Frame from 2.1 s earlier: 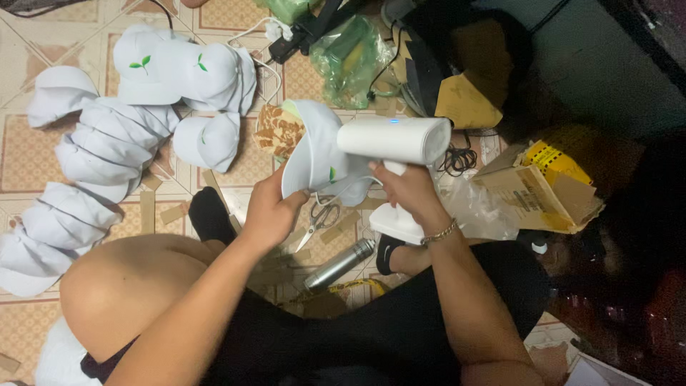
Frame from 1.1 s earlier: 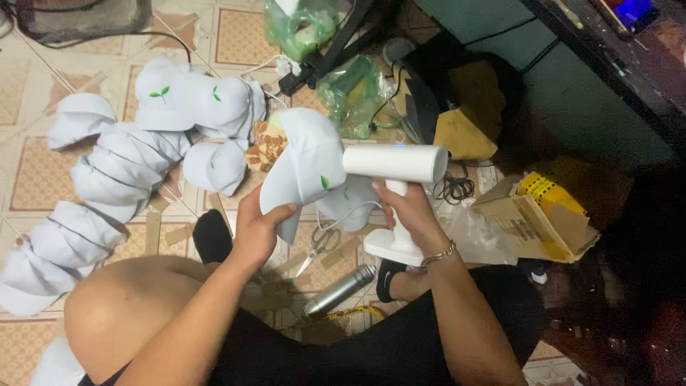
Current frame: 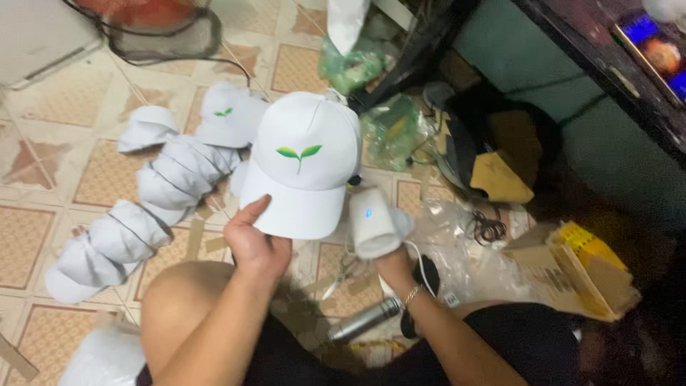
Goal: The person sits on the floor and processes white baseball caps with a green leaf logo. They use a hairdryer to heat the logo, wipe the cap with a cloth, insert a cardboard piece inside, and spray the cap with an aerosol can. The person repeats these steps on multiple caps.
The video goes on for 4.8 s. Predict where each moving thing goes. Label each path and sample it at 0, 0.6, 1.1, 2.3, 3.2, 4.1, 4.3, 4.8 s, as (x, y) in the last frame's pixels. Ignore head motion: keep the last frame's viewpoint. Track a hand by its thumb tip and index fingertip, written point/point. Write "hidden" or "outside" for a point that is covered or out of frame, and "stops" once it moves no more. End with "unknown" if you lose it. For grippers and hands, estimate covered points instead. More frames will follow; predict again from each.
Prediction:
white cap with green leaf logo: (301, 163) (300, 152) (338, 151) (316, 172) (285, 177) (307, 167) (332, 244) (362, 274)
white handheld steamer dryer: (374, 223) (337, 265) (317, 274) (333, 266) stops
silver aerosol can: (364, 321) (364, 321) (364, 321) (364, 321) (326, 301) (666, 363) outside outside
left hand: (263, 198)/(270, 177) (255, 202)/(273, 181) (278, 193)/(302, 171) (292, 204)/(294, 178) (275, 198)/(269, 189) (300, 224)/(290, 194) (327, 298)/(313, 267) (353, 342)/(335, 285)
right hand: (363, 248)/(371, 233) (343, 266)/(337, 250) (326, 245)/(329, 234) (423, 211)/(416, 211) (333, 339)/(320, 310) (532, 367)/(533, 278) (602, 379)/(601, 297) outside/(601, 366)

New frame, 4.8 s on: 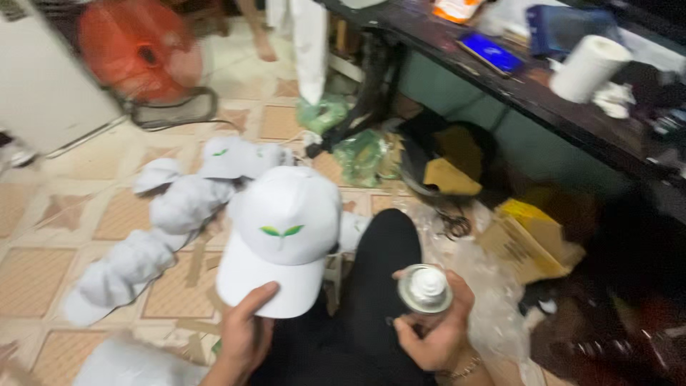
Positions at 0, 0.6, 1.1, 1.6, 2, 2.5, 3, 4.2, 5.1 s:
white cap with green leaf logo: (282, 238) (206, 253) (208, 254) (207, 257) (208, 260) (209, 258) (214, 257) (231, 247) (208, 218)
silver aerosol can: (424, 295) (324, 303) (325, 304) (301, 288) (258, 294) (239, 317) (262, 290) (258, 279) (277, 265)
left hand: (272, 286)/(264, 253) (206, 300)/(195, 269) (201, 304)/(190, 272) (200, 306)/(193, 274) (196, 305)/(192, 273) (196, 305)/(197, 274) (208, 311)/(201, 277) (245, 293)/(239, 280) (205, 269)/(191, 238)
right hand: (399, 317)/(442, 264) (370, 278)/(392, 228) (373, 275)/(380, 229) (336, 252)/(365, 210) (268, 266)/(278, 225) (263, 302)/(253, 267) (272, 258)/(281, 216) (266, 261)/(274, 224) (292, 238)/(295, 206)

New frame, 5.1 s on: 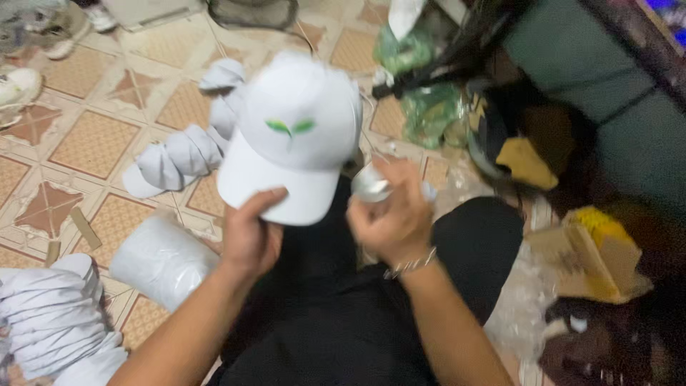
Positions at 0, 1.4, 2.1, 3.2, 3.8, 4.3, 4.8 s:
white cap with green leaf logo: (292, 137) (387, 164) (398, 263) (493, 170) (293, 137) (303, 187) (333, 216)
silver aerosol can: (371, 209) hidden hidden hidden (391, 280) stops
green striped watermelon plush toy: hidden hidden (349, 308) (267, 308) (268, 334) stops
yellow, green and brown cloth bundle: hidden hidden (355, 266) (338, 331) (338, 304) (338, 304) hidden
left hand: (278, 190)/(269, 154) (362, 183)/(366, 189) (409, 290)/(395, 252) (360, 317)/(411, 237) (321, 183)/(325, 185) (336, 222)/(334, 229) (331, 242)/(329, 243)
right hand: (369, 184)/(386, 149) (369, 219)/(382, 192) (458, 262)/(439, 257) (470, 244)/(485, 221) (398, 235)/(398, 228) (439, 196)/(445, 197) (434, 205)/(439, 208)

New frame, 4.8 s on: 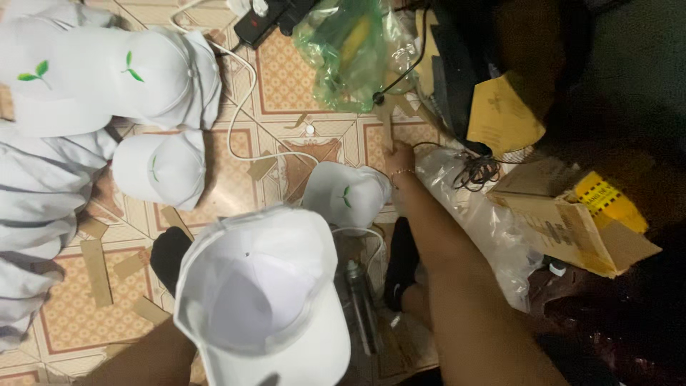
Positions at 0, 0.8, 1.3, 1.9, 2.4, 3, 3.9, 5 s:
white cap with green leaf logo: (265, 295) outside outside outside outside outside outside outside
brown cardboard strip: (387, 131) outside outside outside outside outside outside outside
left hand: (279, 363)/(276, 340) outside outside outside outside outside outside outside
right hand: (383, 150)/(390, 150) outside outside outside outside outside outside outside

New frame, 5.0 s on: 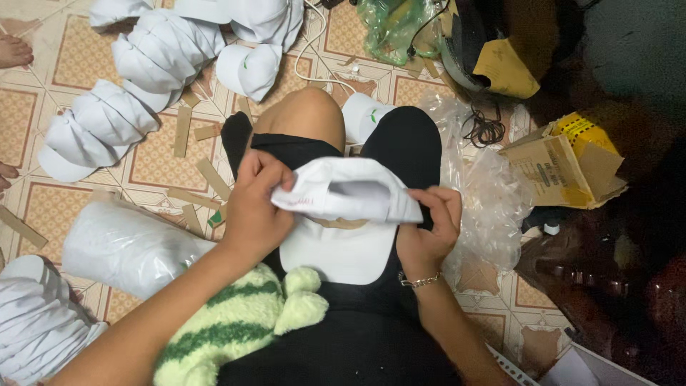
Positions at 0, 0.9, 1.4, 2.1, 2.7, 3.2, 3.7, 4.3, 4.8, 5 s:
white cap with green leaf logo: (343, 214) (344, 208) (334, 201) (338, 173) (312, 77) (45, 100) (67, 105) (112, 121) (159, 138) (159, 138)
white cap with green leaf logo: (366, 116) (366, 116) (366, 116) (366, 116) (366, 116) (366, 116) (366, 116) (377, 125) (372, 94) (358, 81)
left hand: (291, 196)/(285, 181) (349, 251)/(345, 204) (384, 280)/(358, 214) (260, 152)/(320, 145) (229, 120)/(258, 81) (34, 132)/(24, 113) (65, 123)/(90, 123) (175, 78)/(192, 75) (310, 105)/(315, 108) (332, 102)/(319, 94)
right hand: (402, 201)/(411, 190) (359, 262)/(356, 228) (411, 214)/(404, 185) (398, 191)/(366, 166) (394, 158)/(398, 129) (419, 164)/(411, 148) (366, 174)/(367, 164) (385, 132)/(402, 142) (363, 117)/(383, 104) (355, 116)/(369, 95)

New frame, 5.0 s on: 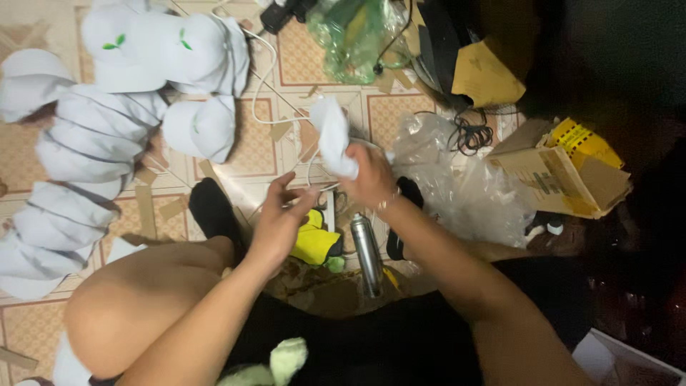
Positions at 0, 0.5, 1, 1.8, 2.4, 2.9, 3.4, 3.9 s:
yellow, green and brown cloth bundle: (316, 247) (316, 247) (316, 247) (316, 247) (316, 247) (308, 228) (305, 241) (438, 294)
white cap with green leaf logo: (334, 137) (363, 204) (354, 180) (318, 140) stops
white cap with green leaf logo: hidden (385, 217) (470, 199) (364, 202) (335, 191) (243, 134) (241, 131) (259, 95)
brown cardboard strip: hidden hidden hidden hidden (393, 172) (342, 201) (342, 201) hidden
left hand: (314, 192)/(296, 175) (369, 238)/(365, 185) (337, 184)/(310, 162) (339, 222)/(349, 204) (287, 204)/(286, 187) (212, 171)/(204, 156) (213, 164)/(204, 148) (206, 142)/(195, 113)
right hand: (338, 174)/(349, 152) (373, 217)/(369, 203) (526, 201)/(495, 183) (382, 205)/(389, 170) (404, 160)/(421, 154) (323, 268)/(298, 234) (316, 245)/(301, 215) (453, 310)/(447, 247)

